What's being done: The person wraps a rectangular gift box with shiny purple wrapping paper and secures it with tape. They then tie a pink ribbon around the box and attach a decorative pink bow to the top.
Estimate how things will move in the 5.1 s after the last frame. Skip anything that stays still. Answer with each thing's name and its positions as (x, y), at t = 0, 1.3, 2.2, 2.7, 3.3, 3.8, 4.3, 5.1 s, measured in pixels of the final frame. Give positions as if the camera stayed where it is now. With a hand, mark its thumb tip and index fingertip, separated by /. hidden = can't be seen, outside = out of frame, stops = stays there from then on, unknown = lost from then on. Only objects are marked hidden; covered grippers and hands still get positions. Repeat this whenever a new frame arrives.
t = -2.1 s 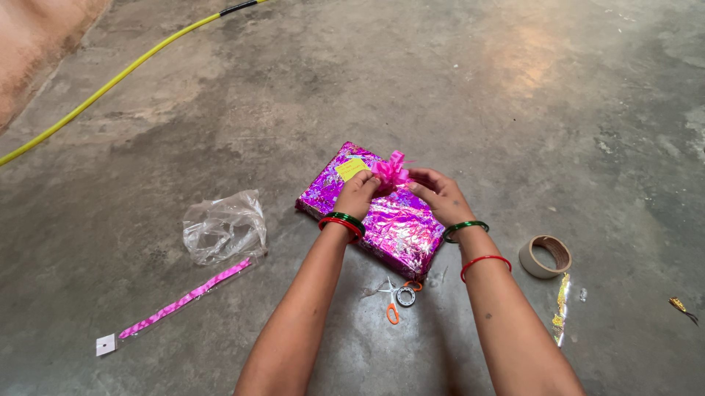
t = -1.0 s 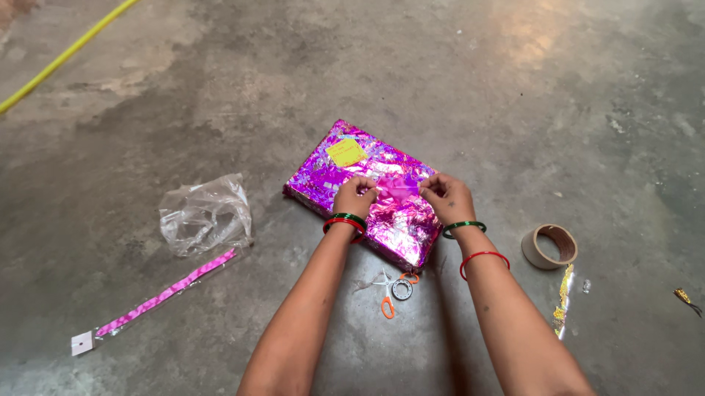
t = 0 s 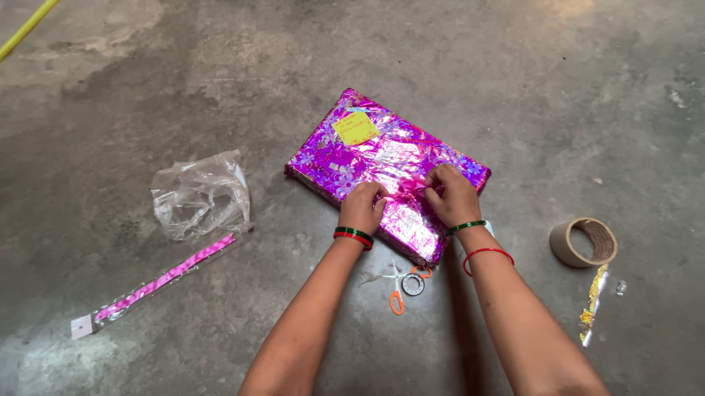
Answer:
pink ribbon bow: (408, 190) (421, 177) (416, 178) (417, 179) (420, 186) (420, 189) (419, 192) (418, 202)
left hand: (383, 201)/(382, 194) (413, 181)/(410, 188) (415, 189)/(405, 183) (396, 185)/(399, 180) (411, 207)/(416, 199) (401, 228)/(405, 221) (398, 234)/(402, 227) (407, 211)/(404, 207)
right hand: (427, 189)/(431, 182) (431, 177)/(430, 170) (429, 183)/(426, 177) (430, 183)/(426, 176) (434, 196)/(429, 188) (435, 197)/(428, 192) stops

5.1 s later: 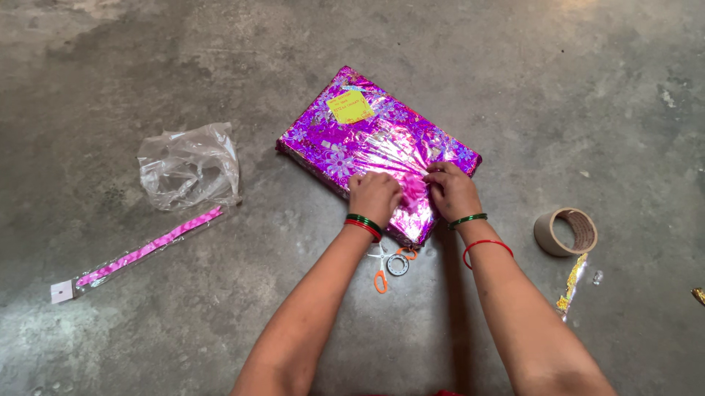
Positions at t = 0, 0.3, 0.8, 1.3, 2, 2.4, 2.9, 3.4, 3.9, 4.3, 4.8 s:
pink ribbon bow: (412, 187) (397, 180) (401, 179) (403, 176) (394, 184) (400, 177) (405, 176) (417, 176) (406, 176) stops
left hand: (400, 196)/(397, 191) (385, 186)/(383, 181) (379, 187)/(389, 175) (388, 184)/(392, 179) (386, 188)/(391, 182) (387, 188)/(393, 178) (385, 177)/(385, 174) (388, 175)/(380, 164) (384, 175)/(371, 159) (395, 174)/(399, 162) (390, 180)/(395, 175)
right hand: (433, 185)/(426, 176) (437, 185)/(430, 177) (420, 183)/(410, 166) (416, 178)/(412, 170) (404, 188)/(394, 172) (414, 174)/(408, 172) (428, 174)/(422, 169) (436, 168)/(435, 162) (418, 169)/(422, 159) (415, 171)/(419, 163) (420, 178)/(417, 162)

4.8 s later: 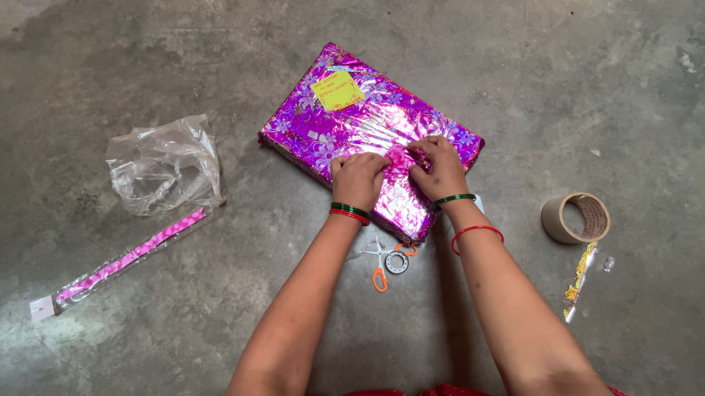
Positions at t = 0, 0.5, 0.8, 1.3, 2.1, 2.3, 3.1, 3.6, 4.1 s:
pink ribbon bow: (399, 160) (390, 156) (389, 155) (386, 151) (398, 158) (410, 157) (411, 158) (402, 150) (407, 143)
left hand: (383, 170)/(389, 164) (380, 162)/(377, 148) (373, 161)/(373, 150) (372, 158)/(371, 149) (375, 160)/(381, 152) (380, 173)/(386, 162) (380, 153)/(383, 150) (376, 144)/(377, 147) (394, 154)/(401, 136)
right hand: (415, 166)/(412, 148) (400, 165)/(406, 148) (398, 168)/(403, 143) (398, 159)/(405, 157) (415, 159)/(424, 162) (428, 160)/(438, 162) (428, 152)/(426, 147) (425, 142)/(422, 141) (421, 142)/(418, 139)

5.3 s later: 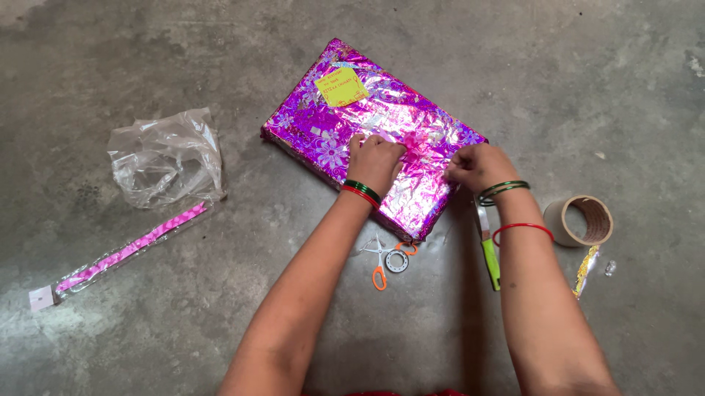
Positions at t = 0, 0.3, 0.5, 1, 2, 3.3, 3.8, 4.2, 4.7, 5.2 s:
pink ribbon bow: (413, 146) (418, 156) (417, 168) (420, 181) (414, 189) (411, 183) (417, 195) (417, 191) (420, 190) (408, 209)
left hand: (401, 166)/(403, 152) (408, 178)/(409, 165) (411, 190)/(412, 177) (409, 205)/(414, 190) (408, 206)/(400, 198) (392, 235)/(394, 203) (405, 211)/(409, 191) (407, 197)/(404, 184) (404, 208)/(412, 167) (401, 222)/(387, 213)
right hand: (447, 175)/(455, 172) (483, 181)/(484, 177) (495, 197)/(498, 190) (476, 166)/(481, 148) (427, 191)/(424, 180) (421, 197)/(430, 184) (413, 196)/(424, 205) (426, 215)/(429, 195) (433, 196)/(432, 181) (417, 207)/(411, 193)

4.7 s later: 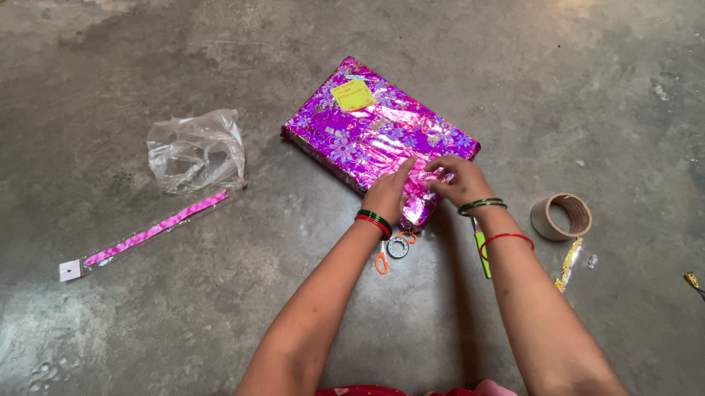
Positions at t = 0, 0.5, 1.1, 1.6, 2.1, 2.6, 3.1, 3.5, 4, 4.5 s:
pink ribbon bow: (419, 181) (408, 198) (410, 195) (421, 192) (424, 185) (425, 184) (422, 176) (426, 177) (410, 183) (409, 185)
left hand: (403, 199)/(411, 160) (402, 209)/(388, 201) (344, 212)/(341, 208) (407, 209)/(415, 191) (405, 204)/(413, 185) (410, 193)/(416, 177) (421, 182)/(416, 168) (412, 185)/(418, 172) (371, 173)/(376, 155) (304, 197)/(311, 192)
right hand: (430, 186)/(430, 172) (415, 197)/(410, 184) (415, 199)/(410, 185) (418, 197)/(414, 183) (434, 189)/(435, 170) (436, 160)/(438, 157) (466, 142)/(467, 140) (480, 138)/(485, 125) (417, 183)/(423, 176) (408, 189)/(416, 180)

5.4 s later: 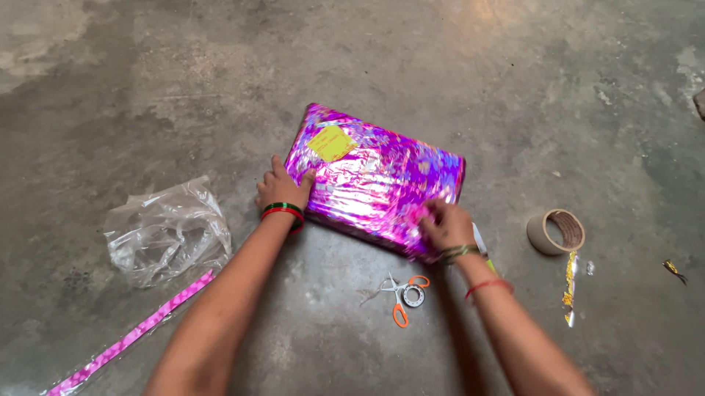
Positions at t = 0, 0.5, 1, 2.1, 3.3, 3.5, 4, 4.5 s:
pink ribbon bow: (421, 218) (426, 138) (429, 131) (350, 124) (366, 123) (363, 123) (350, 127) (362, 133)
gift box wrapped in shiny purple paper: (374, 179) (378, 186) (388, 186) (379, 184) stops
left hand: (313, 176)/(271, 158) (347, 208)/(339, 210) (337, 187)/(317, 192) (335, 138)/(337, 138) (319, 137)/(315, 135) (311, 142)/(305, 140) (343, 137)/(337, 114) (344, 129)/(347, 121)
right hand: (421, 218)/(428, 206) (428, 146)/(416, 134) (431, 190)/(453, 167) (360, 122)/(353, 112) (382, 126)/(383, 121) (379, 125)/(380, 117) (355, 118)/(356, 107) (377, 135)/(380, 131)

